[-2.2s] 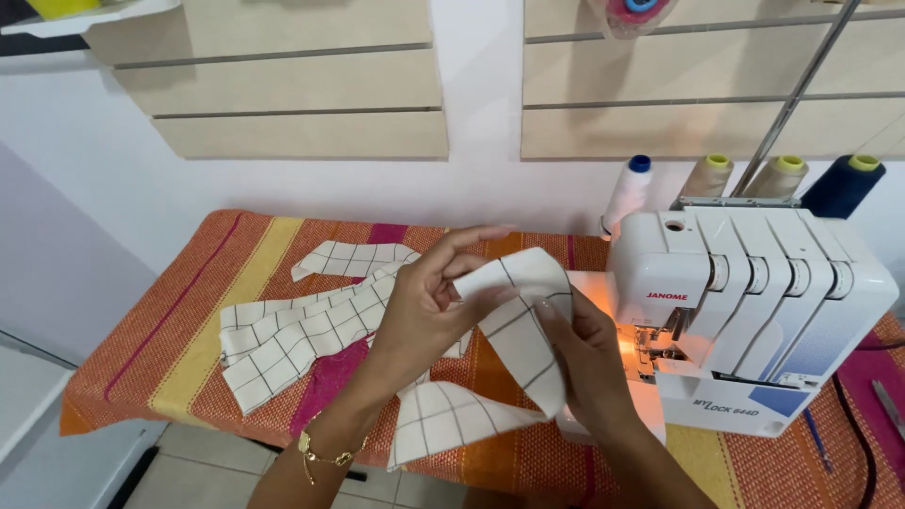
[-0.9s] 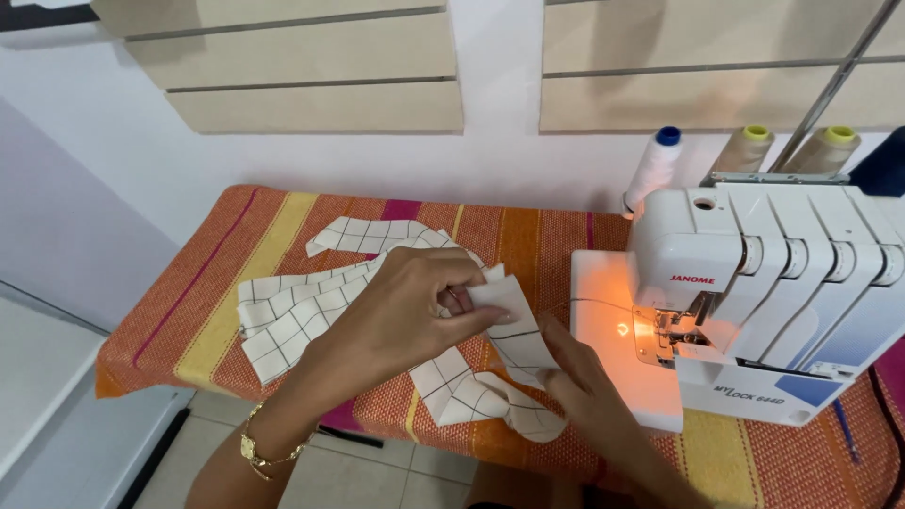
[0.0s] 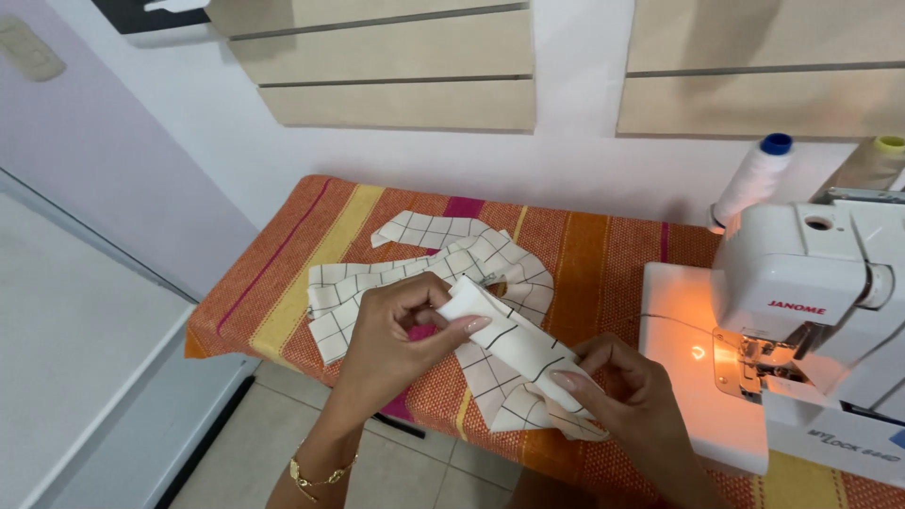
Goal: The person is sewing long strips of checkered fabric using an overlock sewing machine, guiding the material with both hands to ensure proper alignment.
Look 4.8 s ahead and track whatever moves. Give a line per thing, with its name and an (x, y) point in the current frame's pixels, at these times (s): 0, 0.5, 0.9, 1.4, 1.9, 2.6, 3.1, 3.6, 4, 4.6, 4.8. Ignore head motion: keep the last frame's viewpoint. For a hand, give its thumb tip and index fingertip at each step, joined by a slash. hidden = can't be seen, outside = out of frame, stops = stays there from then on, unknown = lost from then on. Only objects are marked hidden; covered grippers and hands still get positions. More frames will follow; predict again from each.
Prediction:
long white checkered fabric strip: (523, 353) (511, 353) (516, 370) (520, 399) (481, 398) (513, 368) (502, 379) (530, 402) (543, 370) (526, 362) (529, 358)
left hand: (484, 323)/(449, 338) (442, 360)/(446, 337) (432, 344)/(450, 340) (466, 343)/(474, 301) (434, 384)/(443, 371) (444, 357)/(422, 367) (495, 344)/(506, 332) (496, 368)/(535, 365) (548, 356)/(547, 342) (480, 332)/(438, 330) (478, 323)/(450, 320)
right hand: (561, 379)/(579, 390) (550, 398)/(567, 383) (560, 409)/(575, 384) (536, 410)/(538, 391) (501, 414)/(523, 406) (540, 407)/(554, 399) (508, 393)/(523, 344) (538, 367)/(538, 345) (491, 407)/(547, 332) (544, 393)/(561, 386) (554, 385)/(564, 399)

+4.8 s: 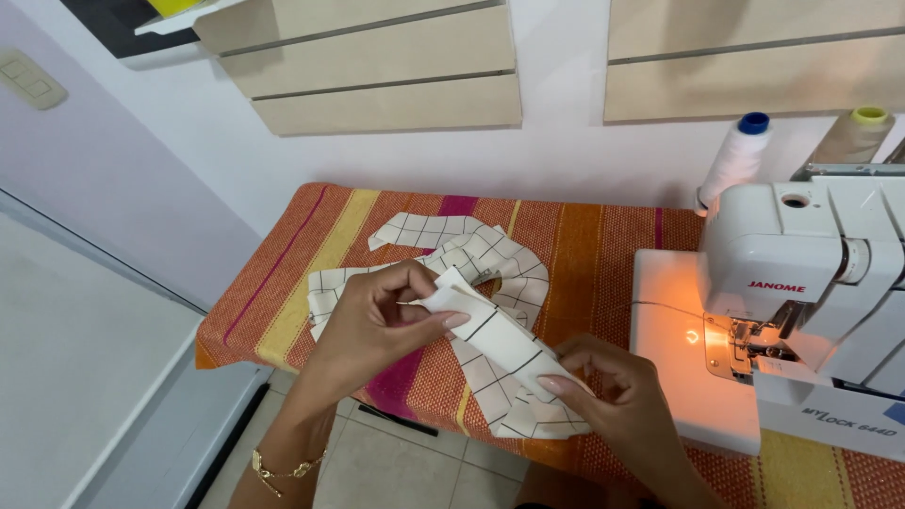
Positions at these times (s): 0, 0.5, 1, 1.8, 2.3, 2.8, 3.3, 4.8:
long white checkered fabric strip: (515, 353) (526, 346) (545, 348) (709, 473) (695, 486) (702, 486) (707, 464) (728, 445)
left hand: (460, 322)/(433, 321) (477, 306)/(441, 313) (501, 306)/(463, 308) (724, 412)/(718, 378) (711, 411)/(716, 380) (721, 440)/(724, 401) (712, 465)/(722, 393) (705, 458)/(723, 400)
right hand: (543, 379)/(554, 392) (562, 381)/(580, 394) (576, 387)/(600, 400) outside/(718, 458) outside/(704, 446) outside/(707, 450) outside/(709, 428) (663, 282)/(652, 275)

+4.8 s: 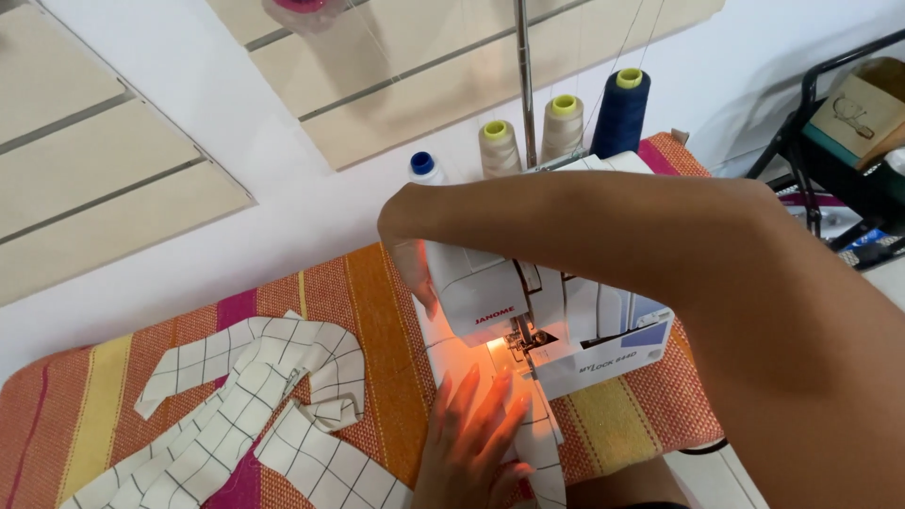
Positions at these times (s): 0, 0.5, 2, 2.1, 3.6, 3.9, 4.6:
long white checkered fabric strip: (542, 445) (548, 444) (546, 466) (548, 478) (555, 463) stops
left hand: (528, 474)/(526, 400) (533, 456)/(525, 383) (532, 437)/(521, 377) (535, 437)/(522, 377) (542, 458)/(528, 394) (535, 454)/(529, 393) (533, 466)/(531, 393)
right hand: (435, 322)/(436, 304) (429, 307)/(414, 274) (653, 431)/(647, 459) (648, 446)/(641, 473) (565, 493)/(588, 505) outside outside

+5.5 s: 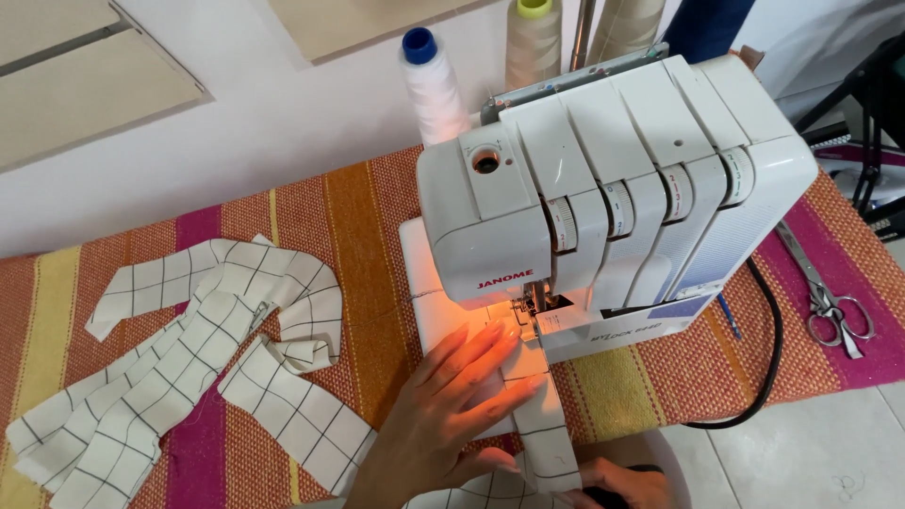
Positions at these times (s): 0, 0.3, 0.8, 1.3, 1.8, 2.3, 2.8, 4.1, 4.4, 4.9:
left hand: (517, 472)/(539, 382) (514, 467)/(537, 381) (515, 467)/(536, 378) (517, 460)/(534, 371) (516, 458)/(532, 364) (509, 447)/(527, 352) (509, 486)/(527, 382) (502, 474)/(528, 382) (499, 463)/(525, 374) (501, 449)/(523, 355)
right hand: (562, 494)/(565, 499) (556, 493)/(555, 493) (558, 497)/(554, 495) (558, 497)/(557, 499) (561, 496)/(557, 498) (556, 499)/(555, 493) outside outside outside (574, 508)/(562, 504)

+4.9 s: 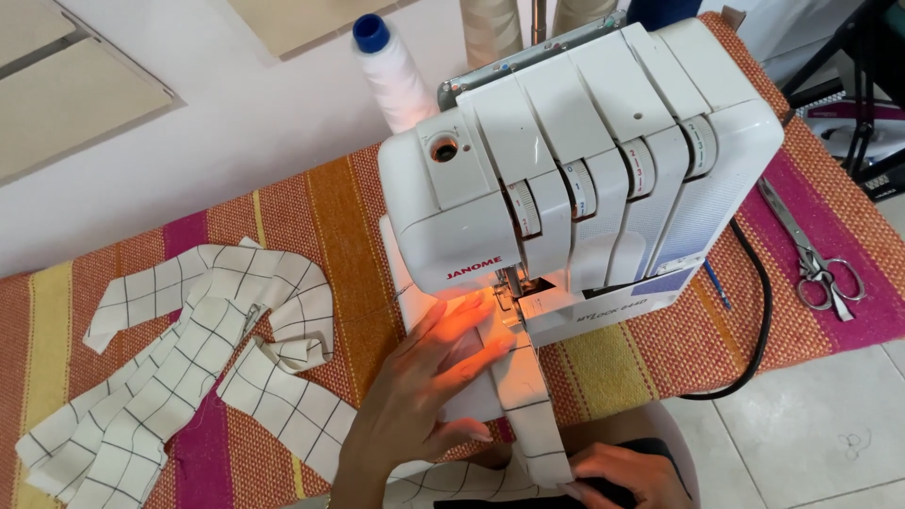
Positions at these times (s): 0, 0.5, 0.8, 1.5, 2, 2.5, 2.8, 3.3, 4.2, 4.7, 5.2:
long white checkered fabric strip: (534, 424) (534, 426) (535, 432) (538, 431) (536, 431) (536, 432) (533, 430) (530, 423) (524, 419) (519, 432) (531, 473)
left hand: (487, 437)/(508, 342) (486, 436)/(509, 343) (494, 471)/(519, 377) (493, 488)/(527, 392) (496, 480)/(525, 393) (494, 479)/(522, 385) (488, 470)/(521, 374) (484, 452)/(514, 361) (477, 429)/(505, 337) (495, 503)/(481, 485) outside
right hand: (574, 487)/(562, 484) (565, 478)/(563, 473) (528, 474)/(533, 443) (549, 462)/(567, 487) (552, 470)/(559, 481) (559, 480)/(561, 483) (557, 476)/(561, 484) (552, 464)/(562, 478) (541, 447)/(553, 462) (539, 461)/(533, 460) (541, 485)/(538, 479)

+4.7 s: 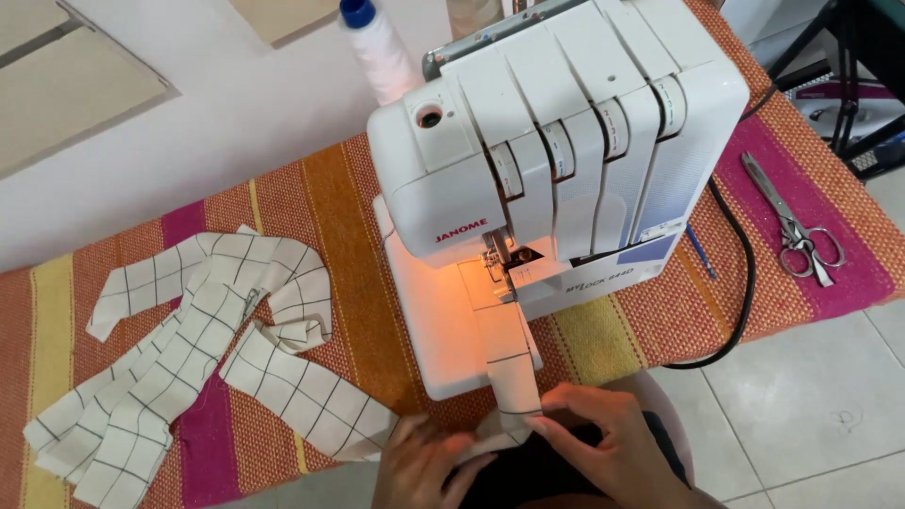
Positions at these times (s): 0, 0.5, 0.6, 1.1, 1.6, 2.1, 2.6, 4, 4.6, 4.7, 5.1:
long white checkered fabric strip: (515, 396) (528, 440) (538, 439) (538, 443) (543, 447) (534, 433) (527, 419) (522, 401) (515, 376) (514, 371) (514, 368)
left hand: (492, 463)/(479, 447) outside outside outside (530, 493)/(508, 468) (552, 452)/(522, 478) (556, 459)/(541, 469) (510, 402)/(508, 365) (456, 332)/(470, 296) (450, 289)/(450, 242) (456, 272)/(413, 301)
right hand: (534, 421)/(529, 421) (536, 446)/(534, 443) (544, 452)/(539, 453) (562, 463)/(541, 453) (562, 464)/(556, 467) (586, 440)/(572, 415) (554, 455)/(539, 435) (553, 450)/(539, 439) (536, 433)/(523, 420) (533, 432)/(526, 420) (519, 431)/(506, 417)

